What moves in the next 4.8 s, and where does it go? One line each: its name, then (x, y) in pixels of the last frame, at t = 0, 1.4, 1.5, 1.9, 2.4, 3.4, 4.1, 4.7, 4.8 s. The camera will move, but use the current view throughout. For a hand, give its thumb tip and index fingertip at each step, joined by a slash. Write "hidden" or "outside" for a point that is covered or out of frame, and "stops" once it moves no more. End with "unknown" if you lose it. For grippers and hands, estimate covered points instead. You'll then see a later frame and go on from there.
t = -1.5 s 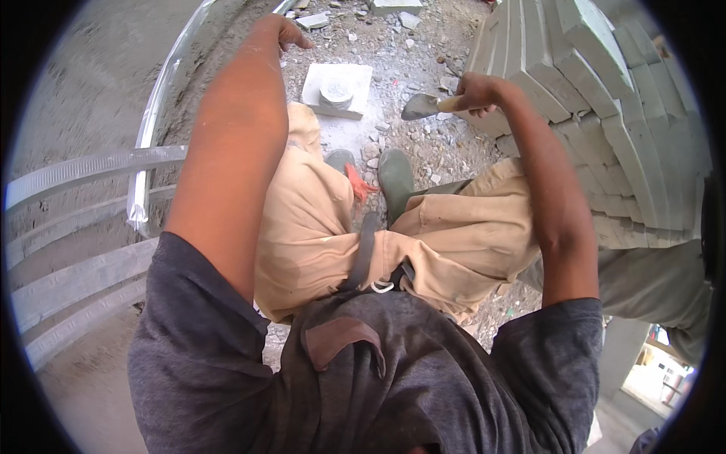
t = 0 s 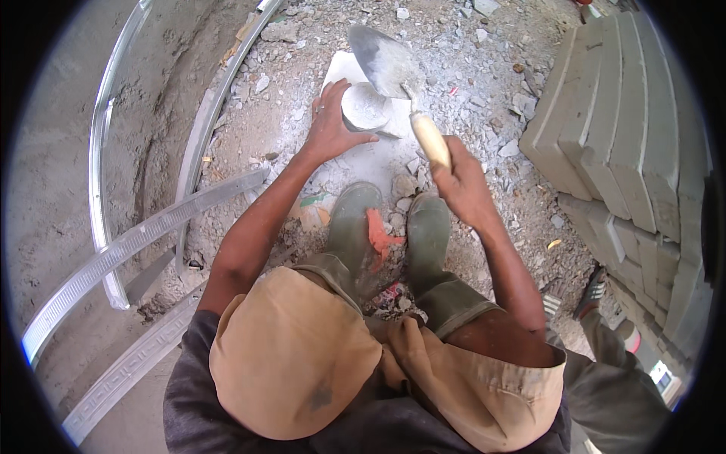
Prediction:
trowel with wooden handle: (410, 95) (411, 80) (402, 101) (405, 97) (400, 106) (418, 94) (409, 108) (409, 98) (415, 96)
right hand: (433, 162)/(435, 149) (412, 136)/(424, 120) (409, 142)/(420, 128) (411, 145)/(425, 128) (404, 158)/(416, 140) (410, 157)/(420, 133) (406, 164)/(420, 132) stops

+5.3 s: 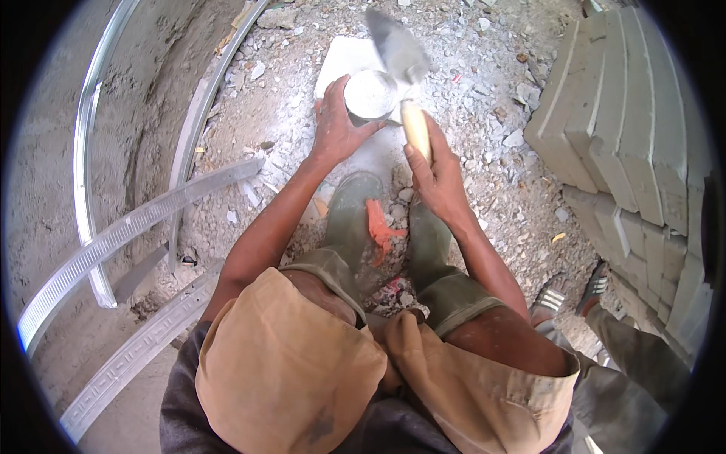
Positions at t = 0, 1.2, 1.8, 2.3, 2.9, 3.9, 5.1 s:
trowel with wooden handle: (408, 86) (433, 81) (426, 77) (422, 98) (423, 97) (431, 95) (414, 99)
right hand: (410, 147)/(423, 113) (422, 149)/(430, 126) (411, 143)/(418, 123) (420, 154)/(425, 142) (410, 153)/(412, 146) (416, 159)/(425, 141) (409, 148)/(422, 137)

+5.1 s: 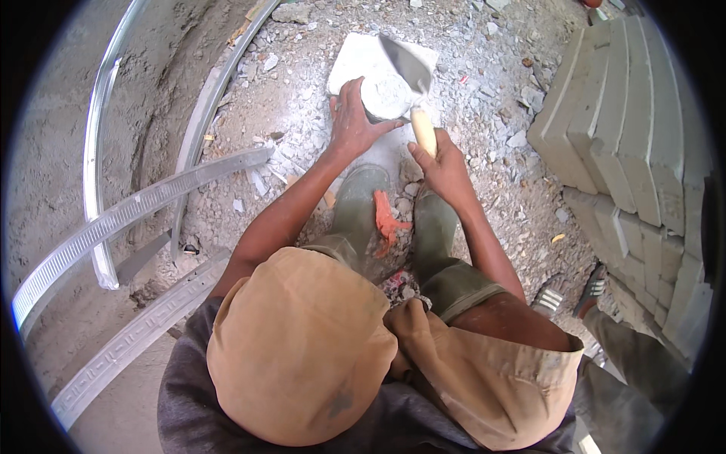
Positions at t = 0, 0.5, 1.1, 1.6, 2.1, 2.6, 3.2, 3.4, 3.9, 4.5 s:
trowel with wooden handle: (420, 95) (419, 82) (430, 81) (420, 102) (441, 78) (416, 101) (422, 103) (448, 88) (423, 102) (417, 99)
right hand: (414, 142)/(426, 132) (419, 140)/(429, 122) (427, 140)/(434, 123) (421, 153)/(433, 136) (426, 141)/(432, 126) (419, 151)/(427, 140) (419, 152)/(427, 148) (427, 146)/(431, 142) (418, 150)/(421, 149) (416, 149)/(424, 140)

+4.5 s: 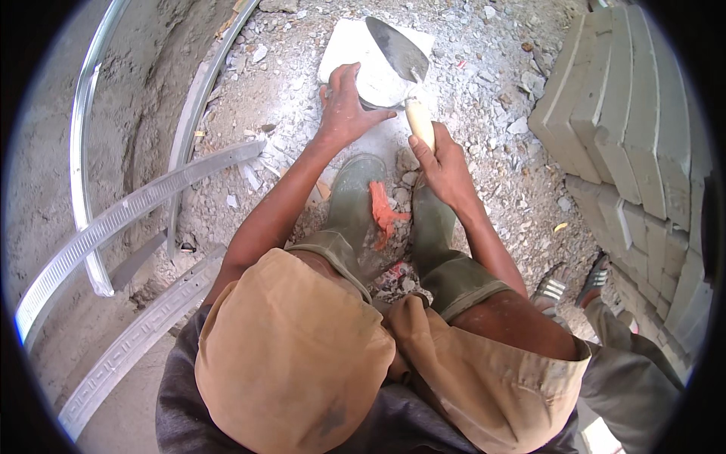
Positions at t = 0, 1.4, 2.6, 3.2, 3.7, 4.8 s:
trowel with wooden handle: (414, 86) (435, 77) (421, 85) (429, 94) (466, 83) (413, 96)
left hand: (391, 115)/(354, 64) (395, 114)/(348, 58) (388, 111)/(348, 62) (395, 113)/(351, 64) (376, 114)/(367, 52) (390, 113)/(349, 50)
right hand: (414, 138)/(423, 128) (426, 135)/(431, 128) (429, 126)/(419, 130) (430, 139)/(420, 148) (436, 138)/(429, 140) (416, 140)/(412, 148)

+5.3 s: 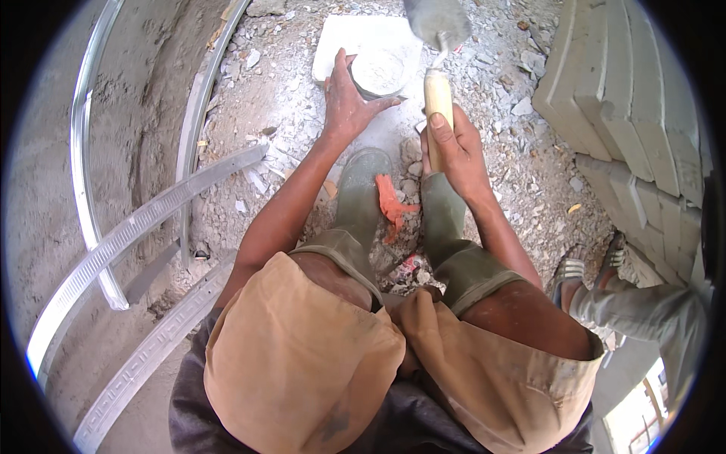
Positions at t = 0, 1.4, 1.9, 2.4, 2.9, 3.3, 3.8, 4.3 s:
trowel with wooden handle: (440, 57) (419, 70) (439, 44) (441, 53) (425, 75) (453, 54) (437, 57) (420, 91)
left hand: (400, 102)/(339, 49) (379, 108)/(347, 48) (378, 106)/(346, 46) (376, 107)/(348, 45) (380, 105)/(336, 51) (383, 105)/(336, 50) unknown
right hand: (433, 111)/(423, 116) (455, 98)/(446, 93) (454, 95)/(446, 83) (467, 94)/(454, 86) (452, 108)/(441, 104) (455, 100)/(446, 91) (461, 95)/(441, 98) (445, 119)/(431, 125)

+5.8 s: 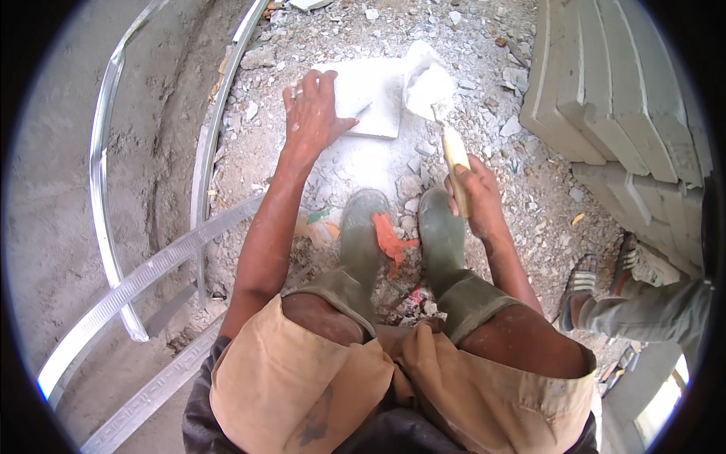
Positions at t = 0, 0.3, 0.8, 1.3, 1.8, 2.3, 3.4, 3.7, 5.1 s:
trowel with wooden handle: (439, 118) (433, 119) (471, 87) (423, 114) (385, 126) (439, 105) (405, 123) (388, 131) (374, 118)
white cylindrical concrete piece: (344, 98) (325, 122) (353, 113) (345, 121) (346, 118) (356, 122) (357, 122) (353, 120) (339, 94)
left hand: (351, 123)/(328, 74) (331, 142)/(305, 93) (360, 138)/(326, 90) (350, 146)/(323, 96) (349, 144)/(334, 91) (352, 149)/(344, 100) (352, 151)/(343, 103) (351, 150)/(344, 102) (327, 84)/(324, 69)
right hand: (456, 167)/(447, 165) (436, 178)/(443, 158) (450, 155)/(464, 129) (423, 167)/(422, 153) (396, 157)/(401, 144) (422, 149)/(414, 149) (416, 160)/(418, 141) (407, 166)/(414, 147) (389, 155)/(399, 153)

